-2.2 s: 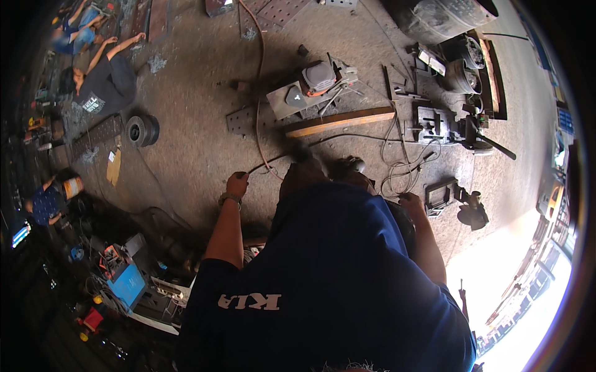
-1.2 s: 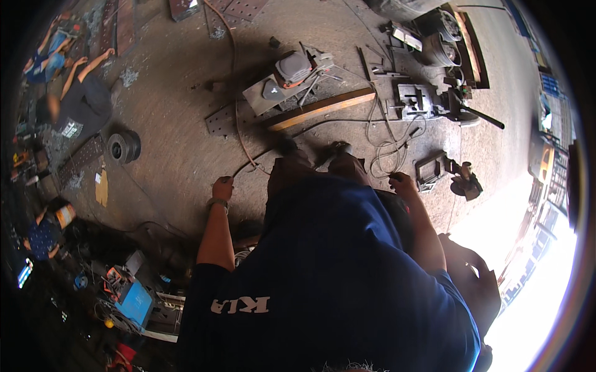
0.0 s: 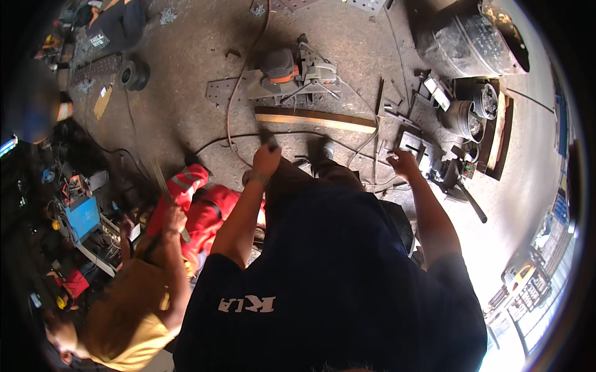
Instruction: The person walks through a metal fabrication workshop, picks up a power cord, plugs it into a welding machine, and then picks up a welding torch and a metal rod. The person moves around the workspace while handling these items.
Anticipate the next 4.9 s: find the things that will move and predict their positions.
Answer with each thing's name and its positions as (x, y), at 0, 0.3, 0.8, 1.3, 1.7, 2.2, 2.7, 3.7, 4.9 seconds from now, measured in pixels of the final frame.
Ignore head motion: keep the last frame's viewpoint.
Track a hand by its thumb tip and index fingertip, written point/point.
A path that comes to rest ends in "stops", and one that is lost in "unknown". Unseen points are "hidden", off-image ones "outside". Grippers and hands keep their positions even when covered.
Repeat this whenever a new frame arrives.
small dark metal piece: (391, 154) (374, 144) (345, 128) (314, 113) (327, 108) (336, 150) (380, 168) (384, 155) (324, 155)
left hand: (284, 140)/(281, 138) (276, 174)/(273, 172) (252, 199)/(247, 200) (185, 173)/(173, 173) (177, 204)/(171, 203) (219, 180)/(215, 175) (245, 233)/(244, 230) (301, 259)/(301, 256) (280, 253)/(280, 250)
right hand: (386, 155)/(388, 149) (386, 178)/(388, 176) (398, 158)/(398, 158) (313, 117)/(311, 111) (323, 119)/(326, 110) (333, 160)/(337, 130) (371, 167)/(388, 140) (381, 168)/(378, 156) (320, 160)/(320, 150)

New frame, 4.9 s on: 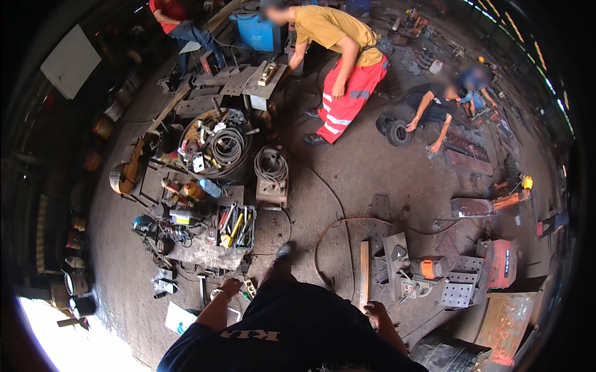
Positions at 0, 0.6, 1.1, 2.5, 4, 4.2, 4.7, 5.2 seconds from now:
small dark metal piece: (369, 308) (359, 317) hidden hidden hidden hidden hidden (347, 356)
left hand: (246, 285)/(245, 284) (248, 220)/(243, 220) (225, 304)/(224, 306) (242, 335)/(242, 332) (261, 328)/(257, 325) (249, 326)/(249, 326) (237, 296)/(236, 292) (272, 238)/(273, 237)
right hand: (366, 307)/(370, 303) (354, 319)/(357, 315) (377, 305)/(382, 299) (363, 292)/(364, 280) (377, 281)/(378, 269) (373, 288)/(374, 277) (368, 343)/(373, 340) (342, 353)/(348, 351)

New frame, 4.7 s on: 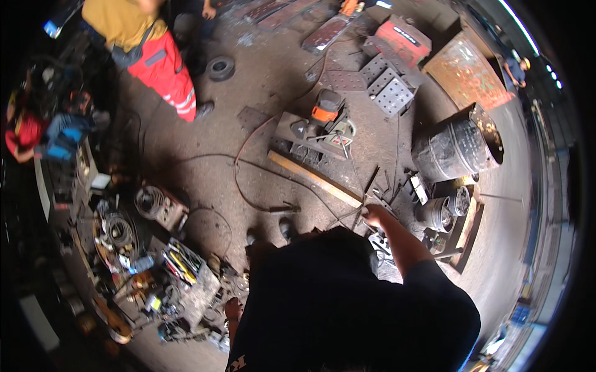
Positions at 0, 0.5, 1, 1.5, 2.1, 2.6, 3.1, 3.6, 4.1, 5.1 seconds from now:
small dark metal piece: hidden (361, 248) hidden hidden (419, 253) (428, 237) (435, 222) (444, 166) (444, 117) (434, 78)
left hand: (243, 296)/(240, 294) (210, 237)/(211, 235) (209, 234)/(212, 227) (222, 204)/(223, 198) (281, 204)/(277, 198) (328, 170)/(324, 167) (368, 122)/(362, 122) (350, 96)/(343, 98) (353, 108)/(349, 107) (336, 15)/(335, 18)
right hand: (367, 219)/(370, 211) (353, 252)/(358, 244) (348, 284)/(358, 280) (344, 284)/(351, 279) (413, 253)/(416, 250) (382, 284)/(383, 283) (434, 220)/(433, 220) (442, 165)/(441, 165) (443, 116)/(442, 117) (431, 76)/(432, 80)

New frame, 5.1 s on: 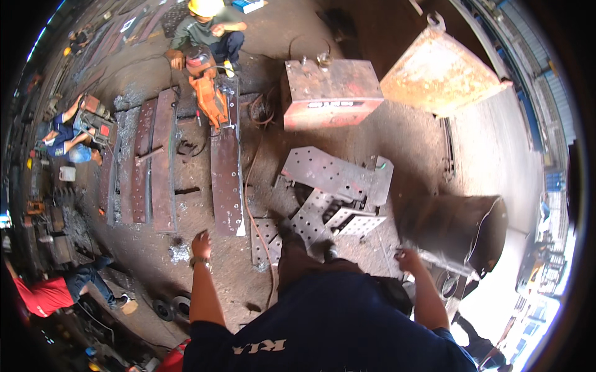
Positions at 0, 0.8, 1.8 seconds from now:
small dark metal piece: (399, 253) (462, 269) (473, 159)
left hand: (208, 232)/(209, 231) (344, 240)/(339, 236) (381, 166)/(375, 167)
right hand: (394, 259)/(396, 251) (459, 271)/(461, 265) (474, 161)/(472, 157)

